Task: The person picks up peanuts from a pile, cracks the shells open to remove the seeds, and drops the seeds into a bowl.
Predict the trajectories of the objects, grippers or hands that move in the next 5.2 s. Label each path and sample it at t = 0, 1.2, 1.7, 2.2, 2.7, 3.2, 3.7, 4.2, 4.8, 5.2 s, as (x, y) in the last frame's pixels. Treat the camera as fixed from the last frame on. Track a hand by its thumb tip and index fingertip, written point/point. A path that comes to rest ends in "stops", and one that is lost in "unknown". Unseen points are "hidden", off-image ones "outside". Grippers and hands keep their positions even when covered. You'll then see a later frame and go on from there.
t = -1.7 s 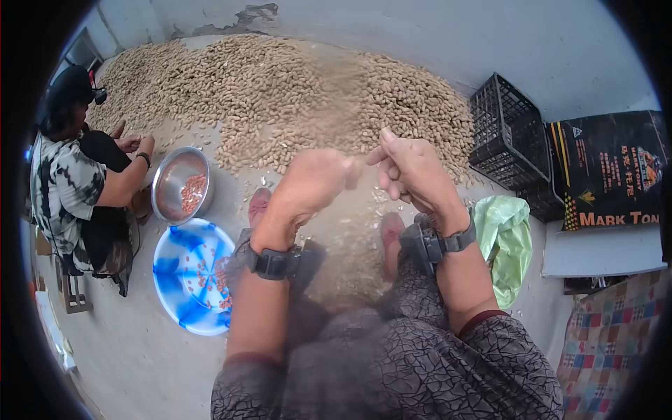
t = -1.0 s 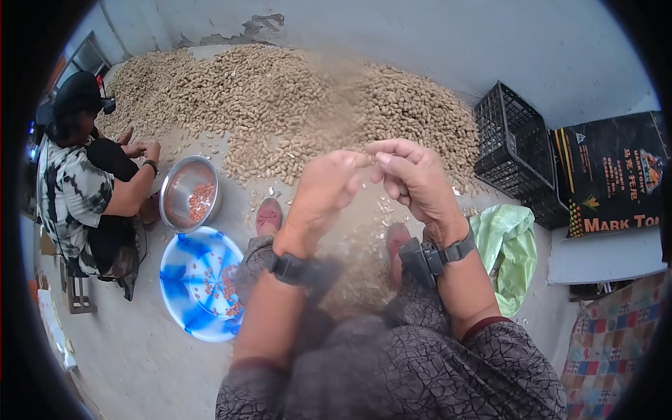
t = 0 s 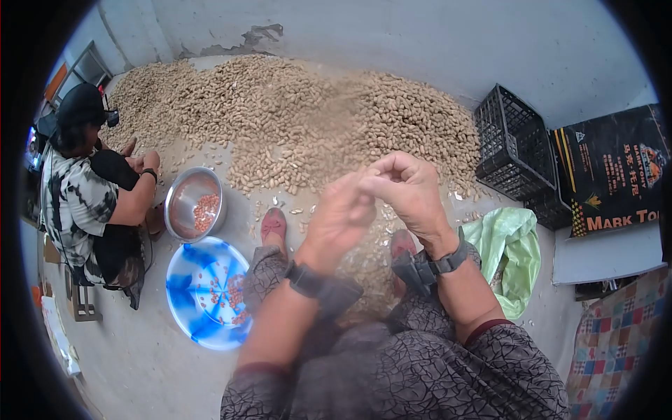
tan peanut pod: (365, 173) (370, 180) (369, 187) (364, 185) hidden hidden hidden hidden hidden hidden
tan peanut pod: hidden hidden hidden hidden hidden hidden (369, 174) (371, 168) (375, 175) (383, 181)
left hand: (365, 173)/(370, 178) (358, 162)/(370, 185) (365, 182)/(370, 194) (358, 170)/(364, 189) (351, 177)/(364, 177) (390, 201)/(396, 200) (359, 167)/(363, 172) (367, 175)/(379, 170) (364, 173)/(373, 187) (374, 174)/(382, 189)
right hand: (367, 179)/(371, 178) (373, 186)/(387, 192) (375, 194)/(379, 196) (369, 195)/(377, 195) (391, 155)/(379, 193) (382, 159)/(374, 192) (377, 173)/(377, 175) (382, 172)/(374, 172) (373, 188)/(371, 172) (377, 194)/(384, 190)

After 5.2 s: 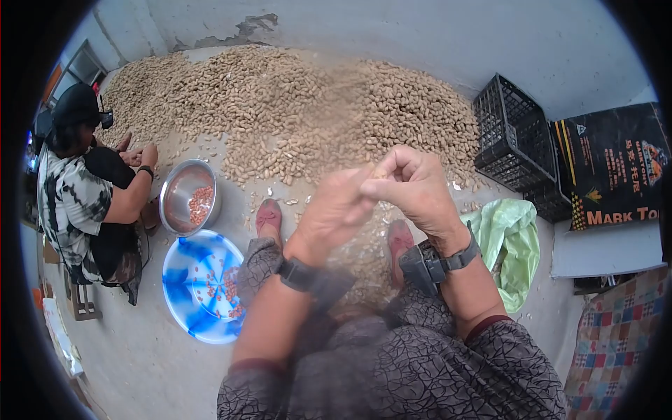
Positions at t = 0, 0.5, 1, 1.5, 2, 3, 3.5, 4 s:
tan peanut pod: (375, 172) (371, 176) (361, 171) (363, 169) (375, 177) (382, 178) (373, 180) (378, 177)
left hand: (365, 164)/(375, 181) (363, 161)/(378, 183) (352, 162)/(359, 183) (358, 166)/(361, 192) (370, 175)/(367, 197) (380, 180)/(383, 175) (363, 174)/(371, 183) (344, 164)/(355, 171)
right hand: (368, 186)/(376, 181) (370, 183)/(389, 189) (360, 186)/(362, 176) (370, 176)/(363, 168) (379, 179)/(373, 179) (388, 185)/(379, 191) (377, 184)/(375, 195) (387, 179)/(374, 171)

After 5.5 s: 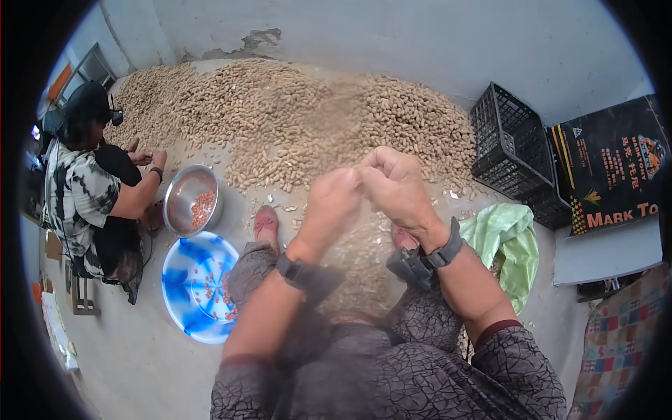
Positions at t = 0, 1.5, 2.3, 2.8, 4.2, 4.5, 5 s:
tan peanut pod: (360, 174) (334, 196) hidden hidden hidden hidden hidden
tan peanut pod: hidden hidden (338, 178) (337, 171) (347, 171) (356, 171) (344, 173)
left hand: (353, 170)/(364, 182) (289, 160)/(305, 173) (338, 177)/(336, 179) (326, 165)/(339, 176) (333, 165)/(346, 177) (343, 166)/(349, 176) (334, 164)/(342, 173)
right hand: (370, 169)/(365, 176) (339, 173)/(338, 189) (346, 165)/(341, 180) (338, 173)/(340, 172) (350, 172)/(352, 172) (359, 174)/(361, 179) (351, 171)/(350, 173)

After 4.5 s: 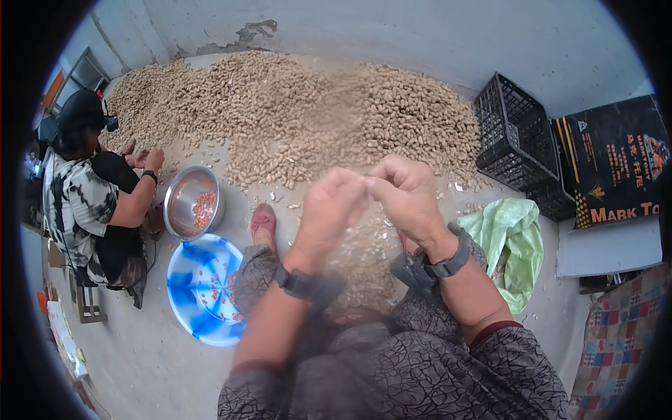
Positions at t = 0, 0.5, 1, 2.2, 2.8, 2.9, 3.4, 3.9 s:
left hand: (353, 174)/(360, 183) (343, 171)/(352, 181) (345, 178)/(353, 186) (352, 177)/(363, 183) (343, 173)/(354, 178) (344, 177)/(354, 180) (354, 185)/(368, 179) (367, 196)/(380, 176)
right hand: (370, 182)/(372, 187) (363, 181)/(362, 183) (363, 186)/(362, 187) (373, 152)/(357, 171) (362, 183)/(360, 177) (367, 181)/(363, 179) (362, 182)/(359, 167) (361, 193)/(343, 191)

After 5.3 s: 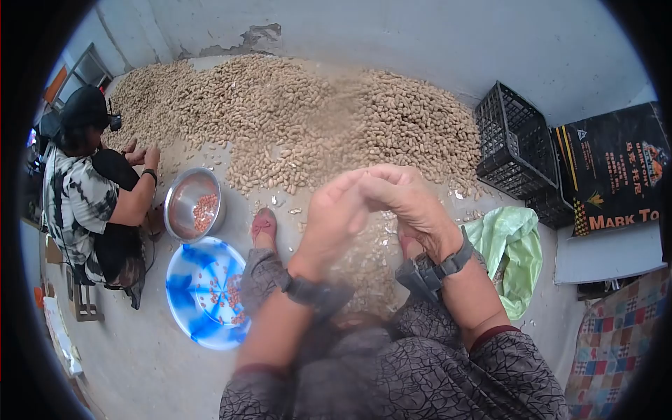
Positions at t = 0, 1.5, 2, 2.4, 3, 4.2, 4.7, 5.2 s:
tan peanut pod: hidden (351, 180) (356, 176) (370, 153) (359, 98) hidden hidden hidden
tan peanut pod: hidden hidden hidden hidden hidden (343, 171) (331, 160) (328, 167)
left hand: (367, 189)/(383, 177) (357, 190)/(354, 186) (345, 167)/(358, 179) (364, 154)/(374, 158) (343, 104)/(353, 107) (284, 153)/(288, 156) (309, 162)/(317, 168) (323, 162)/(328, 168)
right hand: (364, 176)/(359, 187) (354, 185)/(353, 191) (366, 172)/(368, 171) (375, 151)/(381, 155) (369, 98)/(372, 99) (343, 167)/(342, 167) (334, 155)/(331, 158) (329, 166)/(326, 162)

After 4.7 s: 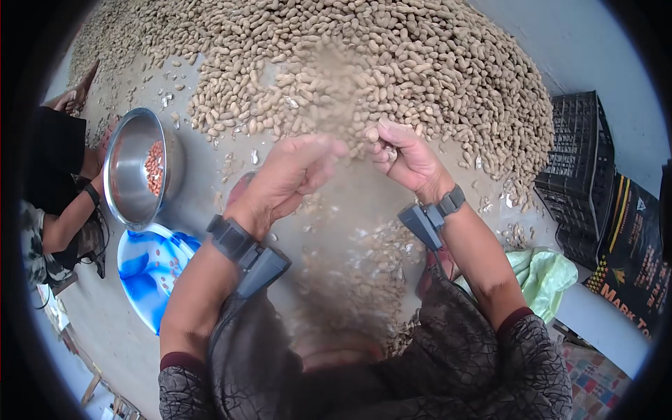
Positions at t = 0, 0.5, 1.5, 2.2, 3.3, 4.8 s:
tan peanut pod: (373, 134) (369, 166) hidden (376, 153) (372, 138) (363, 141)
left hand: (328, 139)/(342, 153) (361, 152)/(368, 164) (383, 171)/(396, 183) (369, 151)/(389, 142) (363, 141)/(379, 136) (357, 137)/(364, 143)
right hand: (382, 127)/(374, 129) (375, 168)/(368, 152) (383, 173)/(365, 166) (400, 155)/(388, 158) (380, 141)/(374, 151) (368, 154)/(372, 145)

